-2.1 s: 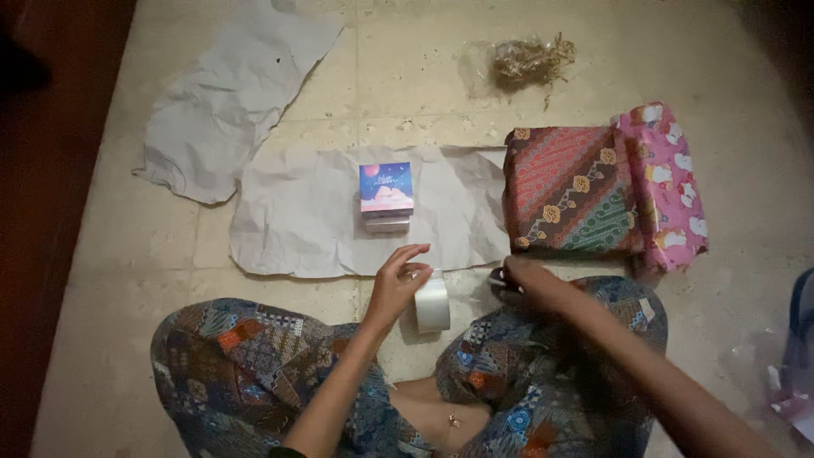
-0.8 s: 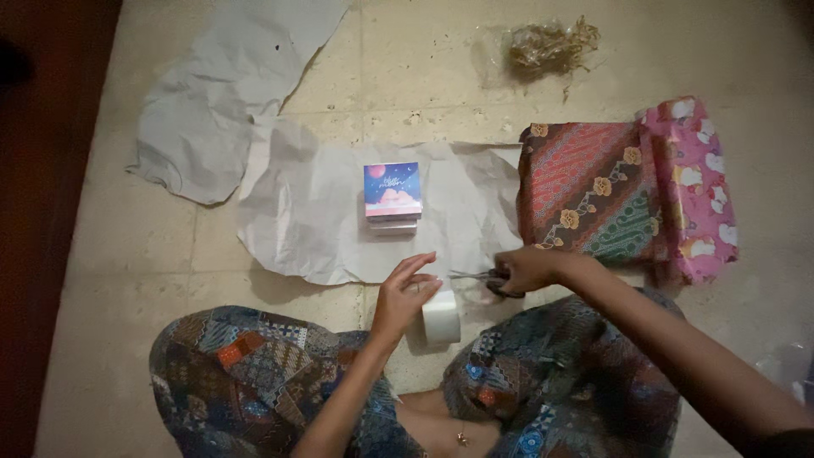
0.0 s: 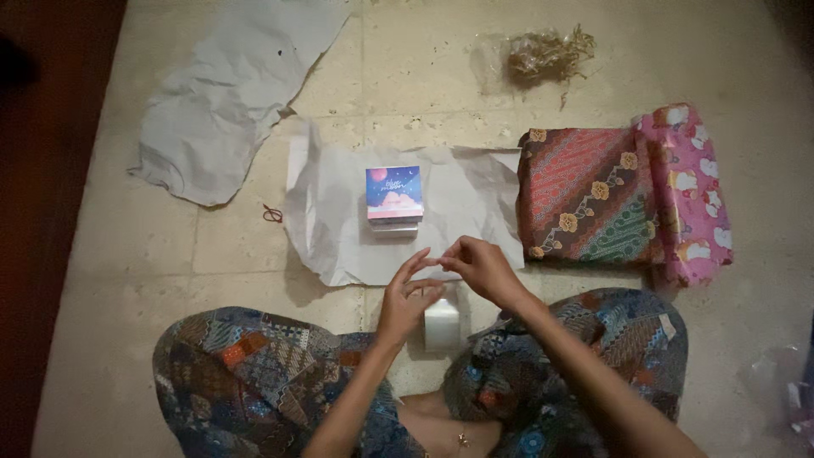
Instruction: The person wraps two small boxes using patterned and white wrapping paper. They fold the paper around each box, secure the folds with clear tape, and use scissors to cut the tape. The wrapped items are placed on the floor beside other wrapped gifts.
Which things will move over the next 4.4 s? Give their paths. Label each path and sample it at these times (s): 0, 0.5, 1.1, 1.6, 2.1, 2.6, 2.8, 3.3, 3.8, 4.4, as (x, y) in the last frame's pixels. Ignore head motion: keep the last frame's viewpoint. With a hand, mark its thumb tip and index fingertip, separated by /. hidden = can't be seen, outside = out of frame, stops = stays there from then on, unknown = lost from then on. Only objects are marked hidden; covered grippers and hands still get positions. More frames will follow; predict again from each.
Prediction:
roll of clear tape: (443, 324) (443, 324) (435, 315) (404, 330) stops
white wrapping paper sheet: (394, 214) (394, 214) (394, 214) (394, 214) (367, 217) (330, 218) (330, 221) (325, 222) (333, 222) (372, 229)
small blue and pink box: (394, 193) (394, 193) (394, 193) (394, 193) (396, 201) (380, 197) (379, 196) (379, 193) (378, 190) (400, 210)
left hand: (445, 291)/(429, 249) (454, 339)/(409, 280) (440, 347)/(435, 327) (421, 332)/(421, 318) (407, 230)/(404, 198) (396, 233)/(394, 205) (393, 230)/(396, 213) (365, 202)/(371, 198) (393, 197)/(391, 200) (379, 214)/(357, 198)
right hand: (445, 262)/(451, 262) (464, 274)/(496, 225) (474, 327)/(499, 290) (494, 278)/(533, 240) (513, 211)/(525, 180) (386, 201)/(387, 159) (381, 202)/(389, 165) (373, 211)/(391, 172) (446, 185)/(478, 163) (464, 214)/(506, 183)

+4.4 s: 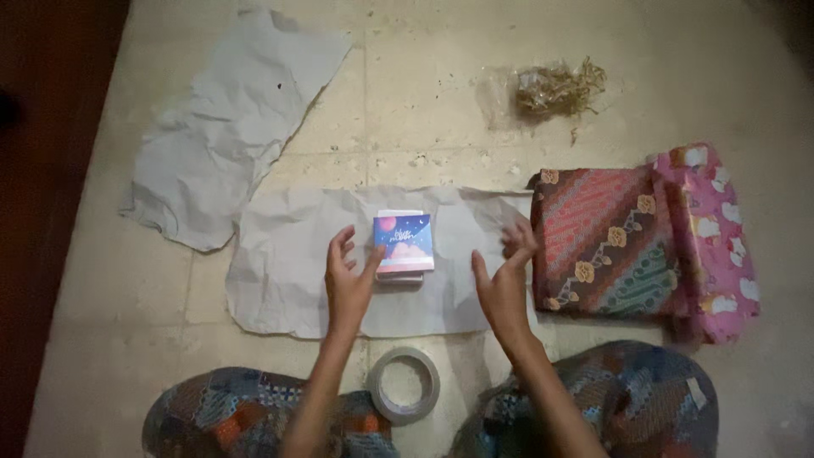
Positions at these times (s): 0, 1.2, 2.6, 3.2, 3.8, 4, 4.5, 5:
white wrapping paper sheet: (375, 262) (375, 262) (371, 266) (341, 273) (341, 269) stops
small white box: (401, 277) (387, 230) (382, 236) hidden hidden hidden hidden hidden
left hand: (382, 250)/(358, 230) (433, 272)/(383, 230) (415, 284)/(419, 235) (409, 278)/(386, 233) (381, 251)/(379, 247) (387, 252)/(377, 251) (397, 252)/(381, 242) (400, 255)/(396, 232)
right hand: (475, 251)/(521, 220) (429, 257)/(470, 226) (515, 220)/(539, 174) (390, 235)/(394, 172) (397, 232)/(411, 179) (417, 211)/(439, 173) (431, 238)/(482, 202) (433, 235)/(476, 196)

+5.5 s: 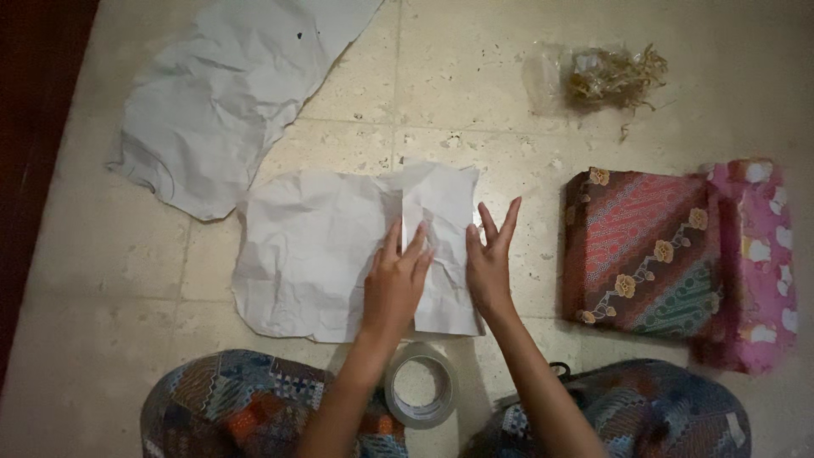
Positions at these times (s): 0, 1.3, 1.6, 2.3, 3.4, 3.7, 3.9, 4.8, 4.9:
white wrapping paper sheet: (356, 253) (358, 251) (356, 252) (357, 255) (356, 251) (356, 253) (356, 255) (372, 246) (381, 233)
left hand: (433, 255)/(423, 223) (471, 258)/(427, 218) (465, 273)/(425, 226) (480, 279)/(422, 242) (462, 265)/(403, 230) (465, 271)/(408, 229) (464, 274)/(412, 229) (471, 280)/(434, 217) (467, 252)/(429, 211)
right hand: (471, 225)/(520, 197) (516, 233)/(534, 219) (501, 229)/(506, 215) (424, 221)/(424, 218) (417, 235)/(423, 233) (416, 232)/(440, 220) (416, 230)/(446, 210) (470, 250)/(481, 240) (469, 256)/(469, 250)

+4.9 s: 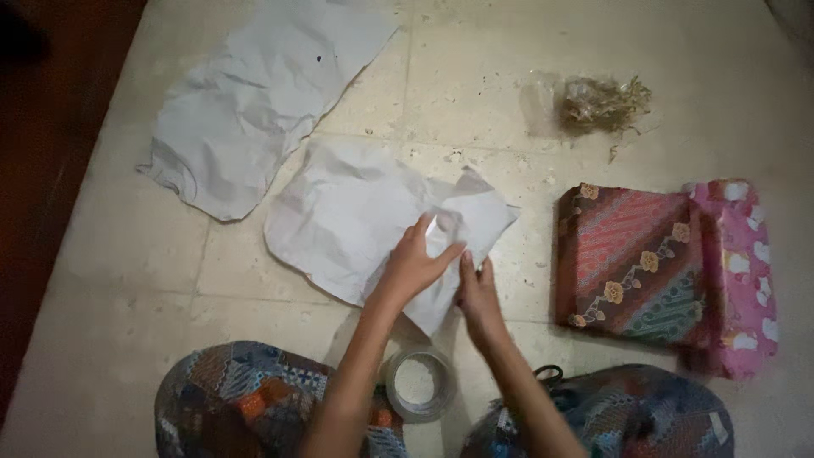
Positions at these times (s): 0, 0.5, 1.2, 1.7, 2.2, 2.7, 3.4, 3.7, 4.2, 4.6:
white wrapping paper sheet: (384, 232) (394, 208) (392, 228) (412, 232) (414, 227) (413, 224) (404, 215) (404, 210) (424, 248) (433, 244)
left hand: (463, 247)/(429, 212) (449, 237)/(434, 231) (448, 248)/(444, 252) (448, 261)/(437, 272) (440, 250)/(431, 255) (370, 216)/(370, 196) (365, 224)/(375, 204) (393, 231)/(384, 207) (411, 337)/(403, 252) (422, 290)/(422, 232)
right hand: (465, 254)/(465, 251) (454, 206)/(448, 190) (412, 222)/(383, 199) (429, 220)/(415, 195) (437, 321)/(416, 285) (451, 304)/(410, 242) (445, 281)/(398, 221) (438, 285)/(400, 220) (455, 333)/(441, 247) (456, 298)/(449, 224)

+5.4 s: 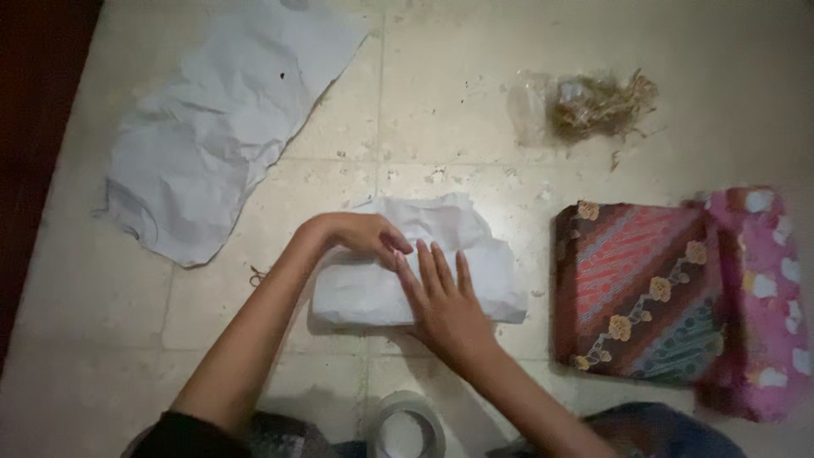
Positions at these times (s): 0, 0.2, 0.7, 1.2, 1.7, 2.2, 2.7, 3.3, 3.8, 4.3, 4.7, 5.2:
white wrapping paper sheet: (417, 267) (422, 264) (417, 269) (420, 289) (423, 302) (416, 290) (420, 282) (415, 289) (423, 283) (425, 278) (424, 279) (416, 278)
left hand: (407, 258)/(412, 242) (431, 204)/(416, 170) (414, 227)/(411, 209) (408, 273)/(408, 253) (388, 317)/(415, 267) (393, 305)/(409, 259) (420, 286)/(416, 254) (403, 283)/(411, 253) (398, 276)/(415, 246) (396, 288)/(413, 249) (390, 306)/(416, 248) (390, 300)/(416, 245)
right hand: (406, 325)/(405, 256) (401, 317)/(393, 255) (399, 320)/(395, 249) (399, 329)/(399, 265) (463, 280)/(455, 247) (505, 230)/(503, 223) (334, 251)/(345, 243) (421, 251)/(438, 235) (542, 227)/(548, 223) (498, 250)/(464, 232) (516, 251)/(511, 209) (544, 289)/(548, 291)

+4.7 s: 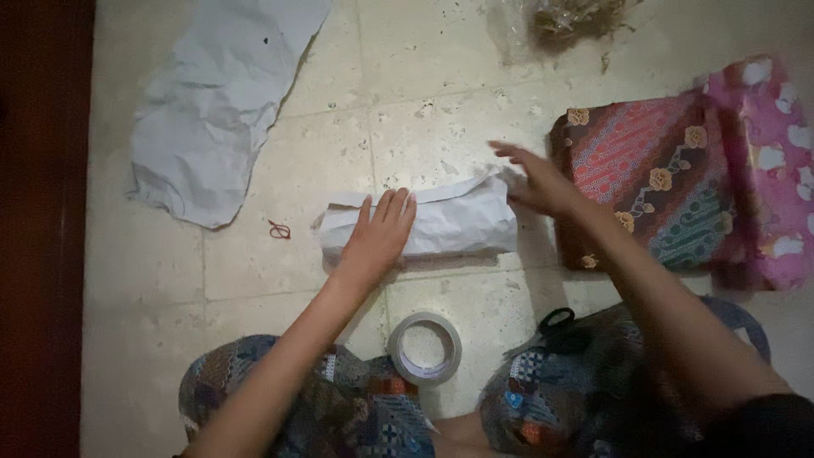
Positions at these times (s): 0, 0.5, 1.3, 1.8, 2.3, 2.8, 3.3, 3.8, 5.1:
roll of clear tape: (425, 349) (425, 349) (422, 342) (434, 316) (432, 325) (448, 322) (437, 325) (447, 331) (450, 334)
black-handled scissors: (555, 331) (555, 331) (536, 317) (545, 304) (496, 329) (479, 361) (472, 363) (477, 369) (488, 361)
white wrapping paper sheet: (420, 224) (410, 225) (407, 213) stops
left hand: (397, 259)/(409, 198) (395, 253)/(407, 194) (426, 370)/(420, 348) (436, 318)/(436, 297) (405, 295)/(426, 294) (410, 292)/(433, 298) (402, 289)/(424, 289) (413, 300)/(432, 296) (445, 320)/(465, 341)
right hand: (509, 186)/(495, 145) (533, 210)/(538, 212) (547, 314)/(536, 299) (556, 310)/(539, 296) (479, 327)/(482, 295) (443, 352)/(483, 316) (441, 361)/(475, 325) (442, 360)/(483, 336) (456, 352)/(489, 325)

